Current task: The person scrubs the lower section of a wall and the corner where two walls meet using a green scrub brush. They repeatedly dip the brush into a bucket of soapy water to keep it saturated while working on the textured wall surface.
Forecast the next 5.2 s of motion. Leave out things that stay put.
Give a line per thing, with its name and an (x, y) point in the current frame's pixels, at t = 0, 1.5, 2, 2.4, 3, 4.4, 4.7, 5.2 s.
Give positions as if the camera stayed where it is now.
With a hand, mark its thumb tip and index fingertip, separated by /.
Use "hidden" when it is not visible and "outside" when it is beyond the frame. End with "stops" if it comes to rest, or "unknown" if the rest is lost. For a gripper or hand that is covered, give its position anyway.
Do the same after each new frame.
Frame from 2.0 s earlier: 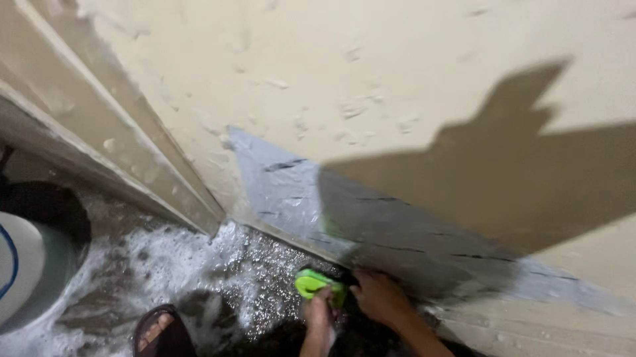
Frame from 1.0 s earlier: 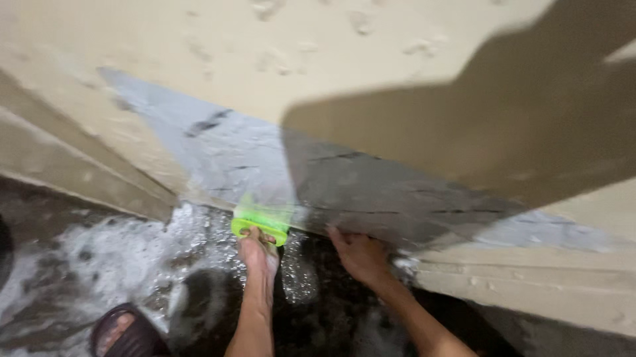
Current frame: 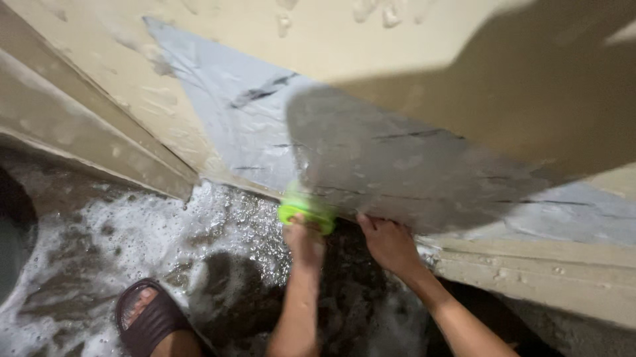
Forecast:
green scrub brush: (305, 216) (299, 213) (274, 213) (341, 229) (346, 229) (358, 232) (280, 214) (362, 226)
left hand: (301, 215)/(302, 205) (299, 214)/(300, 201) (262, 209)/(266, 204) (330, 228)/(332, 224) (339, 226)/(338, 223) (361, 232)/(359, 229) (275, 208)/(274, 204) (366, 230)/(362, 227)
right hand: (362, 217)/(366, 216) (362, 238)/(369, 221) (366, 244)/(368, 222) (375, 245)/(370, 236) (371, 240)/(373, 231) (375, 242)/(380, 242) (384, 239)/(375, 226) (387, 241)/(389, 246)

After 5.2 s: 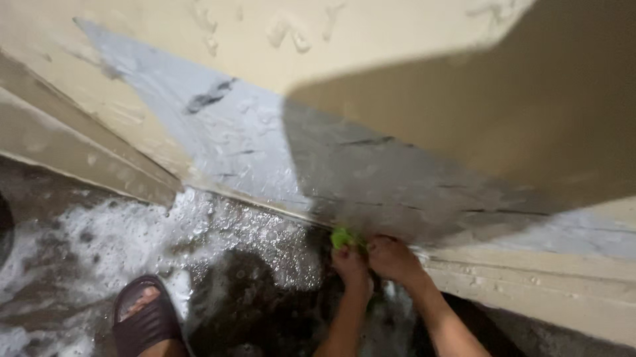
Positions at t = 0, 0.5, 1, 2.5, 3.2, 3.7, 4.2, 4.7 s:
green scrub brush: (350, 240) (331, 240) (302, 233) (377, 252) (383, 255) (389, 258) (279, 228) (234, 211)
left hand: (353, 244)/(350, 241) (325, 239)/(328, 239) (293, 231)/(298, 225) (373, 250)/(370, 244) (379, 253)/(380, 251) (378, 252)/(384, 250) (264, 235)/(272, 234) (220, 204)/(223, 199)
right hand: (373, 254)/(375, 260) (375, 252)/(372, 242) (387, 265)/(389, 269) (486, 257)/(427, 245) (490, 262)/(448, 242) (490, 260)/(448, 238) (493, 271)/(447, 247) (480, 288)/(434, 256)

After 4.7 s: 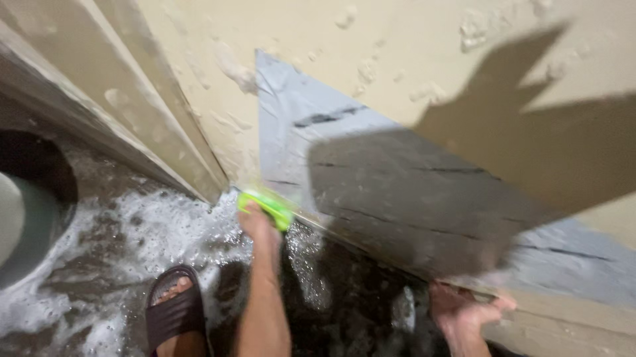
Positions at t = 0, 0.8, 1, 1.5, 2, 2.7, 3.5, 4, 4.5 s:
green scrub brush: (265, 209) (275, 217) (266, 213) (254, 204) (264, 211) (265, 214) (302, 225) (363, 256) (432, 295)
left hand: (253, 202)/(255, 197) (256, 209)/(252, 204) (250, 207)/(250, 203) (234, 198)/(236, 195) (248, 210)/(248, 207) (240, 215)/(248, 212) (279, 227)/(289, 221) (351, 251)/(348, 247) (410, 288)/(418, 287)
right hand: (516, 305)/(465, 268) (494, 286)/(439, 261) (495, 291)/(440, 265) (494, 293)/(459, 259) (499, 291)/(454, 263) (503, 292)/(448, 260) (485, 272)/(449, 255) (488, 271)/(457, 248) (472, 298)/(449, 286)

